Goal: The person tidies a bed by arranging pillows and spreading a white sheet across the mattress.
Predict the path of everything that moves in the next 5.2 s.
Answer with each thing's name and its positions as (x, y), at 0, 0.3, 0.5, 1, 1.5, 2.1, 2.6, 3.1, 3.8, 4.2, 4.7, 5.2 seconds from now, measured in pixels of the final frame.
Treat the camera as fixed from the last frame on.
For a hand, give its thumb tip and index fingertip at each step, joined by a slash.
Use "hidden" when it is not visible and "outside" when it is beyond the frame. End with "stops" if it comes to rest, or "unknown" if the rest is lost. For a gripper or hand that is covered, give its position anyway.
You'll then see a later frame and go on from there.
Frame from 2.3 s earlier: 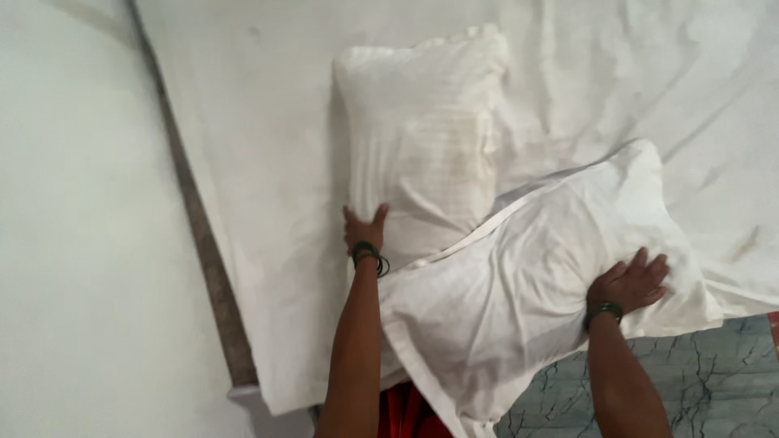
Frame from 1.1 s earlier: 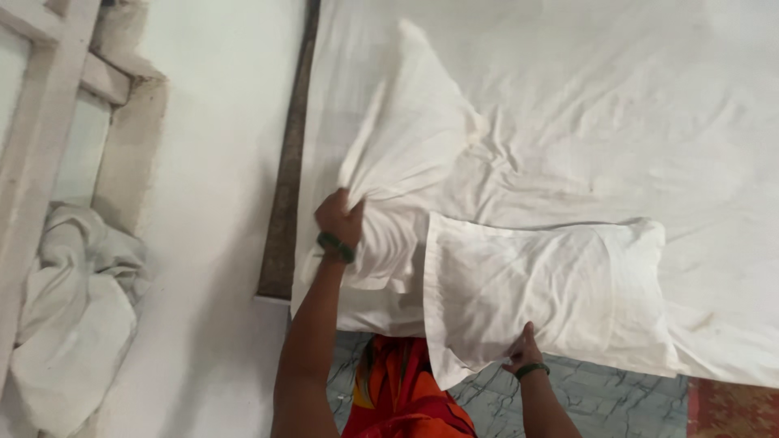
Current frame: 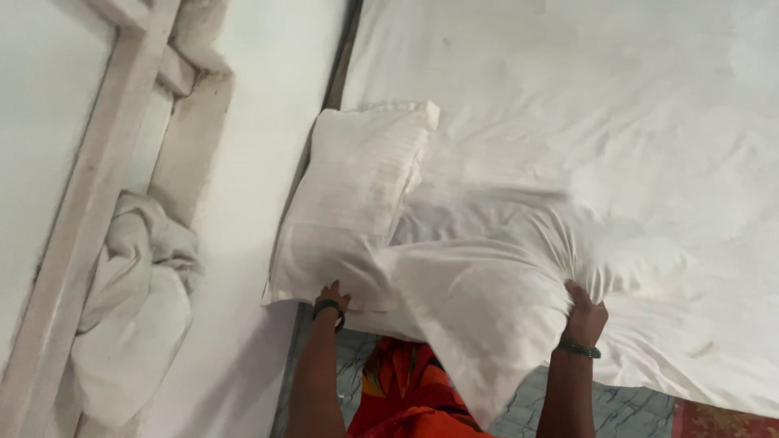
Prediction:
white striped pillow: (351, 201) (349, 180) stops
white pillow with flanged case: (511, 286) (439, 218) (368, 183) (354, 176) (357, 190) (347, 219) stops
white bed sheet: (584, 109) (584, 109) (584, 109) (584, 109) (584, 109) (584, 109) (558, 278) (549, 278) (542, 284) stops
left hand: (352, 292)/(337, 278) (374, 321)/(364, 313) (386, 357)/(376, 351) (374, 262)/(350, 227) (375, 264)/(355, 236) (445, 351)/(433, 349) (437, 318)/(433, 312) (430, 320)/(431, 316) (408, 342)/(407, 357) (413, 350)/(406, 356) (408, 356)/(402, 361) (401, 310)/(405, 317)
right hand: (571, 288)/(570, 287) (516, 244)/(504, 231) (440, 232)/(435, 227) (400, 286)/(414, 261) (480, 360)/(488, 347) (525, 382)/(521, 375) (533, 350)/(530, 350) (548, 341)/(544, 342) (556, 361)/(549, 365) (541, 360)/(536, 362) (533, 410)/(538, 410) (544, 340)/(534, 342)

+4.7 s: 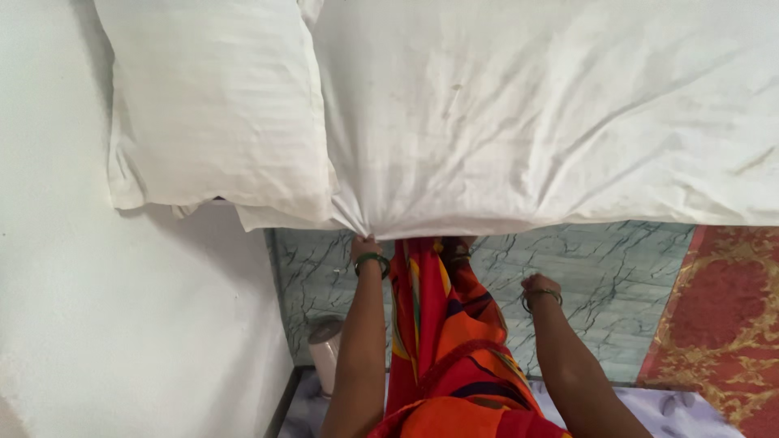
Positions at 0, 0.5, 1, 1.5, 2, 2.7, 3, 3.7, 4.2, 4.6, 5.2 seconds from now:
white bed sheet: (529, 103) (524, 107) (523, 103) (521, 100) (522, 96) (538, 70) (554, 63) (566, 80) (577, 102) (581, 105) (588, 110)
left hand: (370, 232)/(365, 238) (345, 186)/(356, 191) (338, 199)/(339, 182) (404, 175)/(354, 179) (472, 185)/(424, 139) (469, 186)/(423, 140) (472, 181)/(430, 144) (538, 191)/(521, 154) (536, 189)/(521, 156) stops
right hand: (518, 262)/(525, 260) (530, 186)/(518, 189) (542, 189)/(539, 167) (520, 162)/(566, 151) (524, 151)/(570, 160) (568, 120)/(606, 119) (569, 121)/(607, 117) (561, 127)/(601, 117) (641, 204)/(645, 188) (642, 209)/(640, 207) (638, 188)/(644, 194)

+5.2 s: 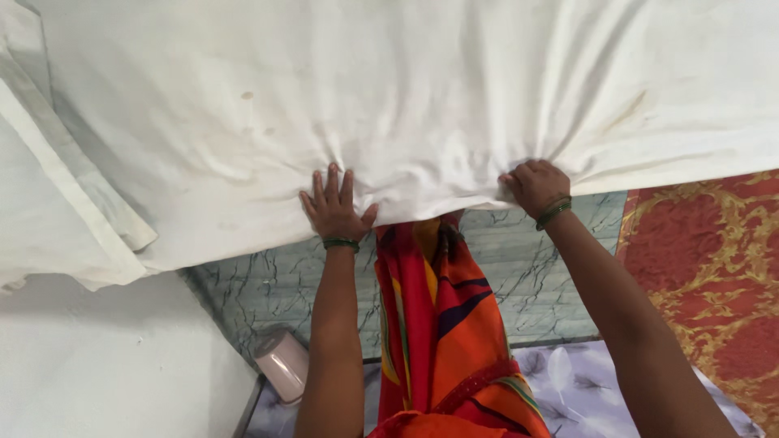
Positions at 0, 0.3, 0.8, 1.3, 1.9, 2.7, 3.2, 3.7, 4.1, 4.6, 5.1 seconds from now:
white bed sheet: (414, 97) (418, 97) (421, 85) (417, 91) (418, 93) (474, 92) (479, 88) (504, 73) (494, 85) (504, 90) (489, 93)
left hand: (376, 199)/(349, 168) (378, 201)/(351, 170) (436, 201)/(410, 166) (448, 166)/(426, 128) (473, 206)/(436, 158) (474, 210)/(433, 155) (470, 203)/(431, 155) (481, 194)/(455, 188) (510, 184)/(502, 179) (525, 187)/(520, 165) (501, 189)/(506, 175)
right hand: (505, 174)/(517, 177) (501, 177)/(517, 184) (501, 178)/(517, 185) (503, 178)/(517, 186) (499, 182)/(515, 185) (533, 204)/(523, 197) (568, 202)/(569, 197) (621, 139)/(622, 140) (631, 195)/(635, 196) (625, 180)/(618, 190) (629, 194)/(607, 191)

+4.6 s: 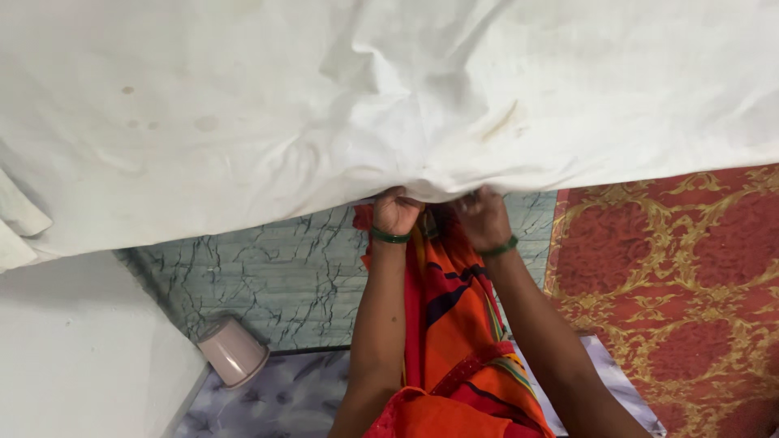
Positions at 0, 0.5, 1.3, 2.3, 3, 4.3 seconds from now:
white bed sheet: (371, 91) (367, 94) (365, 89) (370, 88) (368, 82) (436, 43)
left hand: (401, 187)/(400, 165) (381, 187)/(387, 174) (409, 176)/(410, 167) (413, 148)/(368, 122) (459, 189)/(444, 148) (516, 165)/(522, 119)
right hand: (481, 184)/(475, 193) (498, 197)/(485, 193) (516, 149)/(513, 147) (534, 135)/(613, 124) (474, 127)/(525, 95) (540, 130)/(572, 102)

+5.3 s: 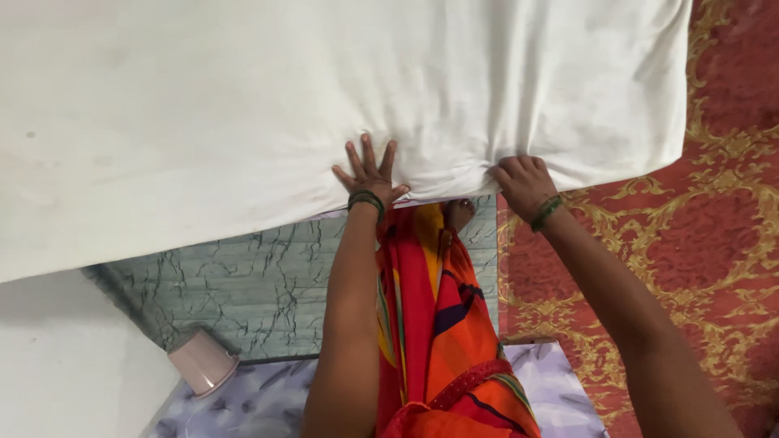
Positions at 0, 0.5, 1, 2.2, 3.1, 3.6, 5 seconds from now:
white bed sheet: (329, 103) (336, 89) (336, 74) (359, 11) (346, 45) (361, 59) (458, 22)
left hand: (409, 191)/(390, 142) (410, 191)/(391, 145) (409, 193)/(388, 145) (497, 105)/(462, 68) (558, 166)/(545, 91) (526, 152)/(543, 95) (519, 137)/(546, 86)
right hand: (504, 183)/(492, 169) (525, 187)/(519, 187) (457, 143)/(477, 95) (578, 105)/(637, 79) (575, 109)/(632, 82) (569, 67)/(595, 9) (568, 62)/(594, 0)

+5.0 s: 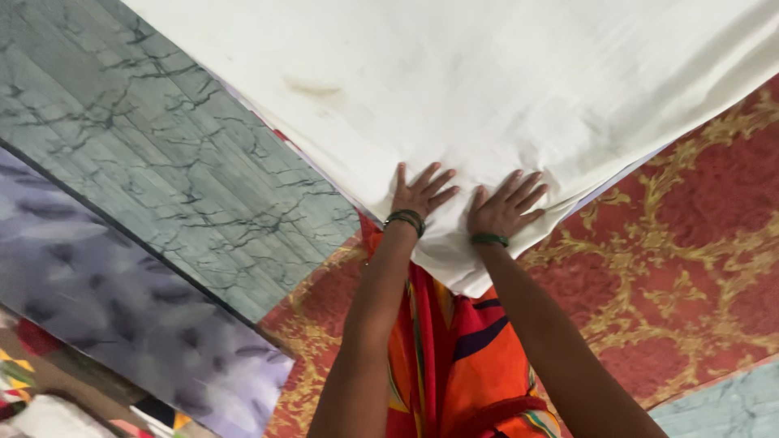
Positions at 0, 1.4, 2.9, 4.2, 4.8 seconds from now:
white bed sheet: (456, 85) (478, 106) (514, 154) (497, 169) (505, 158)
left hand: (412, 197)/(456, 186) (420, 203)/(459, 185) (472, 293)/(459, 285) (459, 285)/(445, 253) (454, 277)/(418, 278)
right hand: (480, 187)/(523, 170) (480, 187)/(520, 167) (531, 255)/(525, 260) (515, 214)/(485, 203) (569, 231)/(577, 214)

